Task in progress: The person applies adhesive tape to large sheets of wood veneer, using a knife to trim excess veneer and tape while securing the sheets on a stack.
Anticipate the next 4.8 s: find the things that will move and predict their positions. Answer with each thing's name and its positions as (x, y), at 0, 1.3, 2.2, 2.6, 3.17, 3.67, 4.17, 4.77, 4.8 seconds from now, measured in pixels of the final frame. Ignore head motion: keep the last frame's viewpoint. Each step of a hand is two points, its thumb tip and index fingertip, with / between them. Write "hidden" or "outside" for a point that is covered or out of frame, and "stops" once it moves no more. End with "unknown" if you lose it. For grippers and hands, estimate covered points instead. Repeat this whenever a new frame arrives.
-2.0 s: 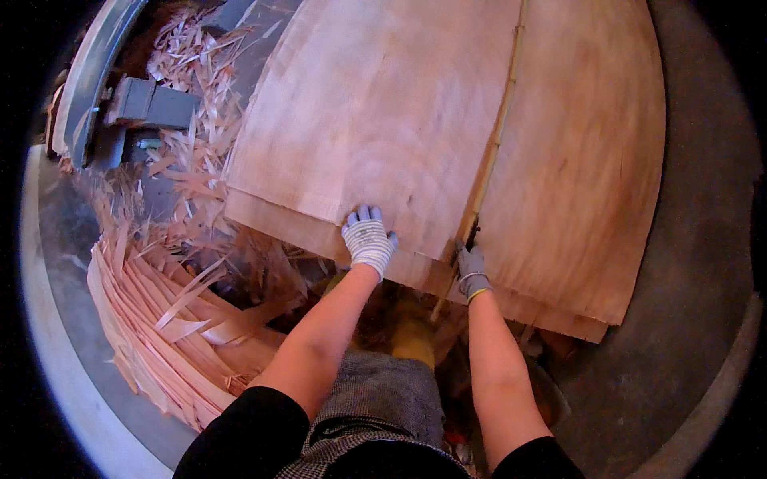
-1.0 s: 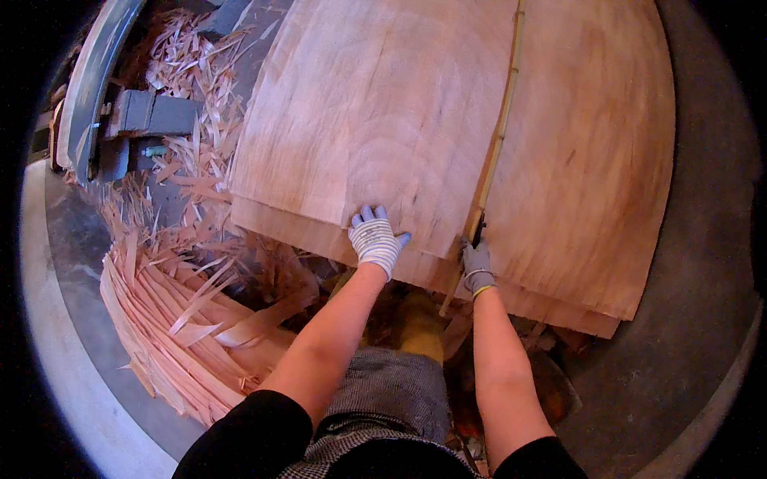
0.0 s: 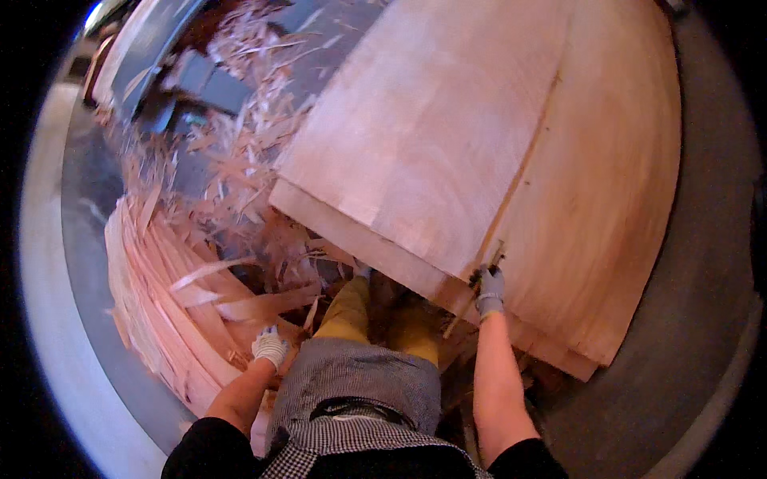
long bamboo stick: (525, 180) outside (83, 87) (81, 87) (75, 103) (86, 86) (86, 90) (92, 76) (92, 76)
black utility knife: (494, 263) (198, 70) (156, 84) (144, 67) (117, 105) (107, 95) (114, 107) (97, 101) (97, 101)
large split veneer sheets: hidden (155, 10) (155, 10) (155, 10) (155, 10) (155, 10) (155, 10) (101, 71) (96, 73)
small triangular veneer scrap: hidden (141, 78) (141, 78) (131, 65) (106, 126) hidden hidden hidden hidden
left hand: (287, 342)/(275, 329) (162, 168)/(172, 159) (89, 164)/(92, 161) (86, 160)/(89, 157) (80, 166)/(81, 164) (82, 137)/(84, 135) (81, 128)/(82, 127) (89, 102)/(92, 97) (90, 102)/(92, 97)
right hand: (483, 262)/(482, 263) (195, 66)/(196, 76) (156, 87)/(159, 71) (143, 71)/(146, 61) (115, 108)/(119, 103) (106, 98)/(106, 96) (115, 103)/(115, 104) (96, 101)/(98, 101) (96, 101)/(97, 101)

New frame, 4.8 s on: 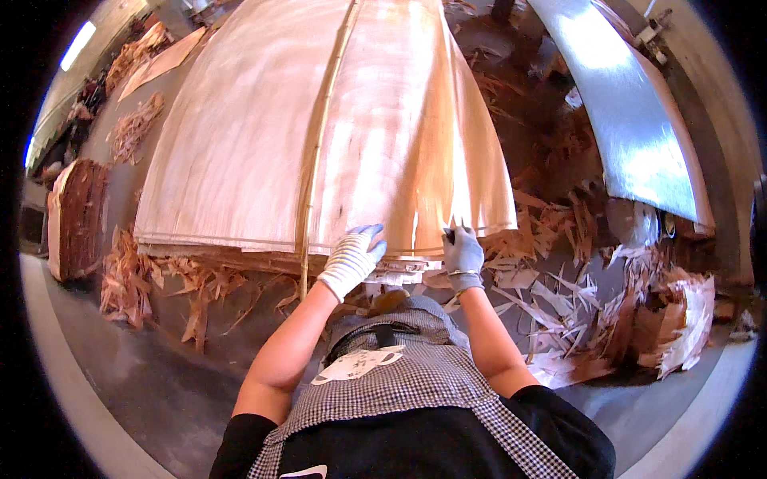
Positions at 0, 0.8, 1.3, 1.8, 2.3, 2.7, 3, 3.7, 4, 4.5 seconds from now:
long bamboo stick: (321, 129) (292, 261) (314, 294) (311, 304) (327, 324) (386, 360) (466, 399) hidden hidden hidden
black utility knife: (451, 235) (290, 283) (352, 258) (352, 250) (370, 268) (417, 309) (480, 344) (645, 286) (674, 273) (687, 240)
large split veneer sheets: (357, 126) (301, 127) (256, 127) (249, 135) (227, 144) (264, 125) (330, 122) (578, 104) (617, 108) (649, 124)
left hand: (381, 245)/(377, 225) (201, 192)/(211, 191) (221, 231)/(238, 238) (188, 254)/(213, 254) (170, 248)/(186, 239) (195, 262)/(204, 255) (221, 269)/(231, 261) (439, 206)/(443, 208) (522, 207)/(521, 211) (585, 203)/(581, 204)
right hand: (445, 236)/(455, 235) (294, 291)/(288, 283) (351, 246)/(352, 251) (349, 227)/(353, 240) (363, 255)/(371, 265) (418, 288)/(419, 293) (484, 321)/(481, 326) (646, 273)/(644, 280) (674, 265)/(675, 270) (686, 231)/(687, 237)

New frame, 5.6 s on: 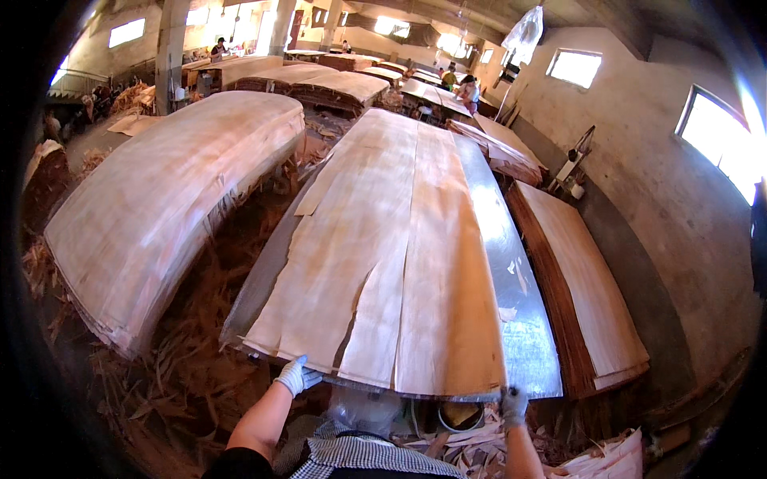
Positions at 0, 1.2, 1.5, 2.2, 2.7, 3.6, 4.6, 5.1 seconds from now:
long bamboo stick: hidden hidden hidden (521, 385) (503, 330) (485, 326) (445, 259) (439, 262)
large split veneer sheets: (389, 245) (389, 243) (390, 245) (411, 254) (416, 279) (394, 289) (392, 253) (420, 263)
left hand: (305, 356)/(312, 359) (308, 361)/(310, 365) (307, 354)/(309, 359) (302, 349)/(305, 355) (299, 342)/(304, 351) (314, 358)/(319, 367) (319, 363)/(324, 368) (346, 386)/(348, 400)
right hand: (503, 389)/(505, 393) (503, 389)/(506, 394) (503, 400)/(506, 402) (521, 432)/(524, 432) (490, 444)/(494, 446) (465, 455)/(466, 460) (447, 394)/(445, 394) (424, 466)/(427, 472)

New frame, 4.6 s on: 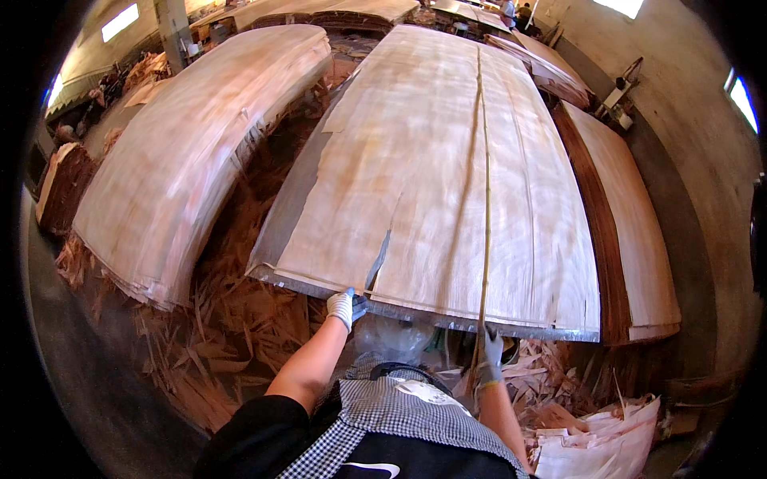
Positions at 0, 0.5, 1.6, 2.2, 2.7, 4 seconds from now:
long bamboo stick: (487, 174) (491, 191) stops
large split veneer sheets: (431, 168) (462, 178) stops
long ragged veneer piece: hidden hidden outside outside (585, 451) (633, 279)
left hand: (351, 288)/(356, 293) (376, 313)/(379, 328) (457, 301)/(457, 286) (500, 389)/(504, 380) (590, 416)/(589, 412) (639, 239)/(634, 237)
right hand: (482, 326)/(480, 324) (451, 403)/(454, 409) outside outside outside (608, 344)/(608, 343)

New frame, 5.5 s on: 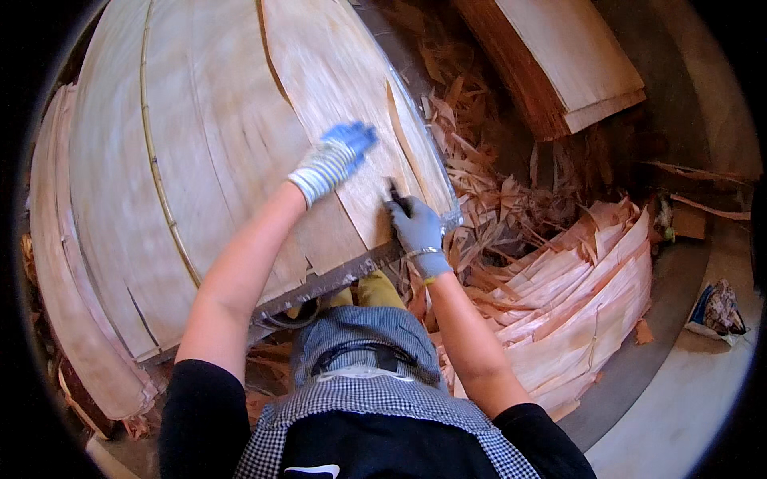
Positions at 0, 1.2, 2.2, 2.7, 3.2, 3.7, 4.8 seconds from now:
black utility knife: (397, 198) (374, 139) (361, 207) (408, 177) (353, 287) (233, 320) (213, 365)
long ragged veneer piece: (342, 102) (333, 96) (280, 86) (262, 159) (250, 159) (139, 244) (147, 286)
left hand: (356, 153)/(369, 131) (360, 143)/(347, 88) (258, 69)/(253, 44) (214, 202)/(232, 185) (242, 209)/(243, 195) (124, 293)/(119, 276) (159, 325)/(149, 310)
right hand: (393, 204)/(401, 205) (385, 150)/(391, 146) (372, 215)/(364, 195) (403, 191)/(405, 180) (341, 300)/(347, 295) (235, 335)/(232, 326) (213, 371)/(214, 364)

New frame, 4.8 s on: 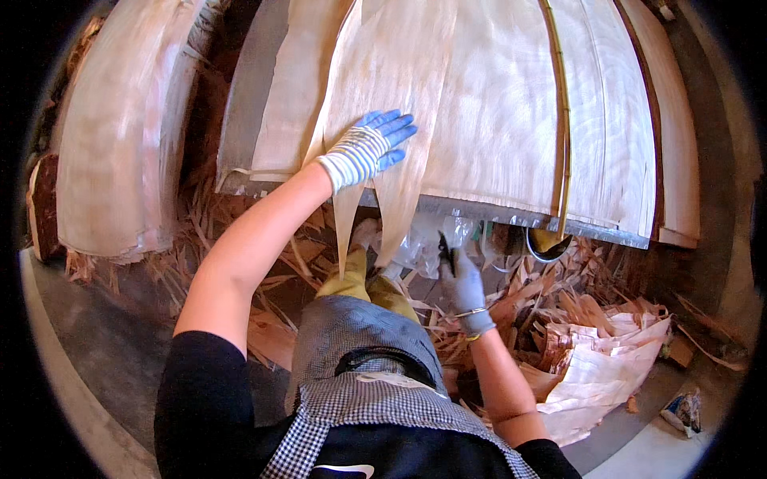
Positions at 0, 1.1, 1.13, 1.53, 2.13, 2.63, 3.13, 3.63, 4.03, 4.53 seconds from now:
black utility knife: (446, 251) (394, 326) (402, 315) (430, 119) (409, 112) (441, 86) (383, 304) (401, 117) (397, 119) (412, 124)
long ragged veneer piece: (383, 102) (392, 94) (392, 94) (392, 94) (392, 94) (392, 94) (392, 94) (390, 76) (405, 10) outside
short narrow veneer strip: (393, 234) (378, 312) (377, 305) (367, 135) (365, 71) (304, 183) stops
left hand: (394, 152)/(412, 125) (410, 175)/(433, 153) (414, 168)/(437, 147) (428, 42)/(446, 31) (432, 46)/(445, 35) (424, 70)/(443, 34) (422, 70)/(441, 33) (365, 51)/(353, 25) outside (381, 104)/(408, 82)
right hand: (439, 258)/(443, 251) (395, 316)/(396, 302) (400, 313)/(403, 298) (431, 112)/(432, 125) (401, 142)/(409, 141) (437, 104)/(446, 106) (391, 294)/(405, 282) (403, 133)/(408, 135) (401, 133)/(403, 132) (416, 233)/(425, 224)

